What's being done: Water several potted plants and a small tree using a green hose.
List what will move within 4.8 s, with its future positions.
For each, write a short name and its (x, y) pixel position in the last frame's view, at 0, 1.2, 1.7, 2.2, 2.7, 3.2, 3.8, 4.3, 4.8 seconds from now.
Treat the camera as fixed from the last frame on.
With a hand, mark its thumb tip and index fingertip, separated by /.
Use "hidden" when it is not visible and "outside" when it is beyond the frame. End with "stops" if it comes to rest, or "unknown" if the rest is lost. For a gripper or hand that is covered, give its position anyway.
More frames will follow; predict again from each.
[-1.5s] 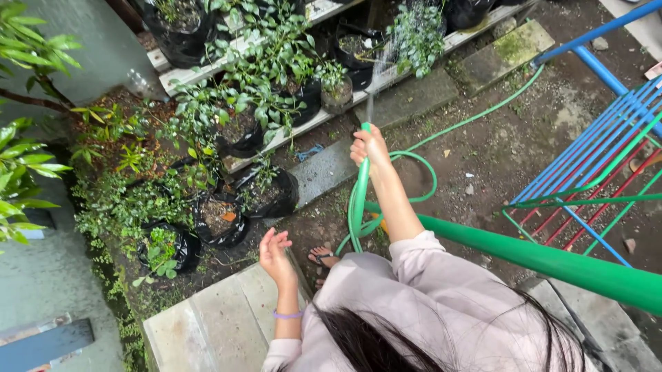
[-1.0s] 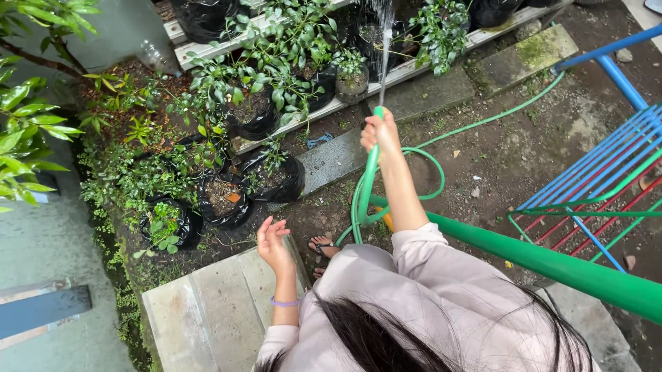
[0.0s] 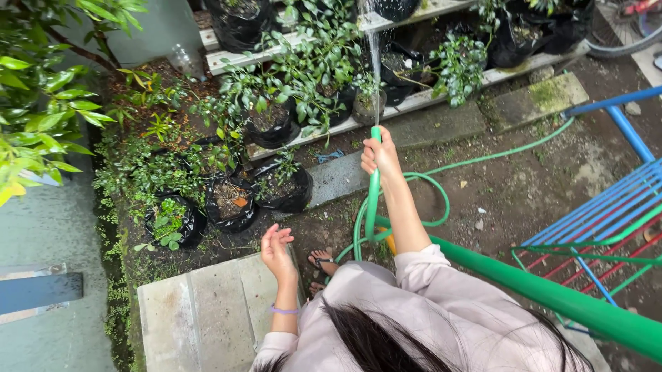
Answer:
green garden hose: (373, 188) (300, 230) (291, 243) (294, 244) (307, 238) (325, 215) (328, 220) (336, 206) (304, 186)
left hand: (272, 233)/(276, 224) (327, 245)/(328, 238) (310, 256)/(309, 247) (312, 264)/(306, 252) (330, 256)/(327, 248) (323, 250)/(320, 240) (317, 243)/(316, 235) (305, 250)/(306, 240) (326, 219)/(319, 217)
right hand: (364, 141)/(370, 127) (250, 212)/(239, 194) (235, 215)/(222, 195) (235, 215)/(225, 197) (255, 220)/(244, 204) (280, 186)/(275, 171) (282, 206)/(273, 192) (291, 193)/(293, 183) (255, 174)/(259, 167)

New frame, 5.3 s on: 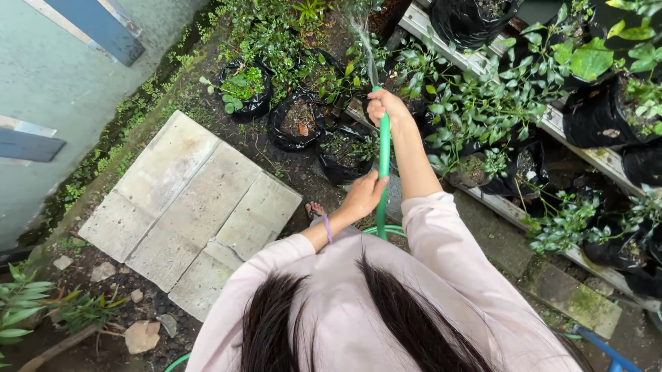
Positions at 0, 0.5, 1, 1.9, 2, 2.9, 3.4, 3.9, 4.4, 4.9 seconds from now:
green garden hose: (385, 145) (378, 123) stops
left hand: (388, 180)/(379, 185) (385, 154)/(378, 159) (383, 150)/(375, 157) stops
right hand: (367, 94)/(381, 100) (360, 81)/(363, 80) (350, 84)/(358, 84) (356, 82)/(360, 82) (354, 83)/(359, 84) (353, 84)/(360, 86) (357, 85)/(363, 86) (356, 84)/(363, 87) (355, 84)/(361, 86) (351, 84)/(357, 85)

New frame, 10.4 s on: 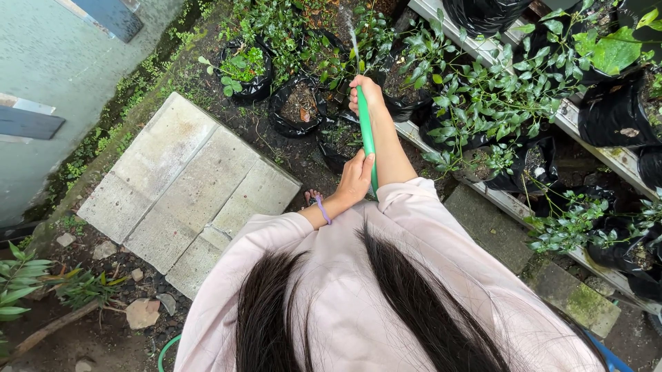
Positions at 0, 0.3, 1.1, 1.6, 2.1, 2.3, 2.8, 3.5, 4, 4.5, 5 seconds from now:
right hand: (351, 82)/(357, 88) (351, 81)/(356, 86) (350, 81)/(354, 85) (348, 87)/(353, 92) (346, 90)/(353, 96) (346, 90)/(352, 96) (346, 90)/(351, 97) (342, 91)/(348, 98) (344, 89)/(349, 98) (347, 87)/(352, 95) (351, 86)/(355, 96)

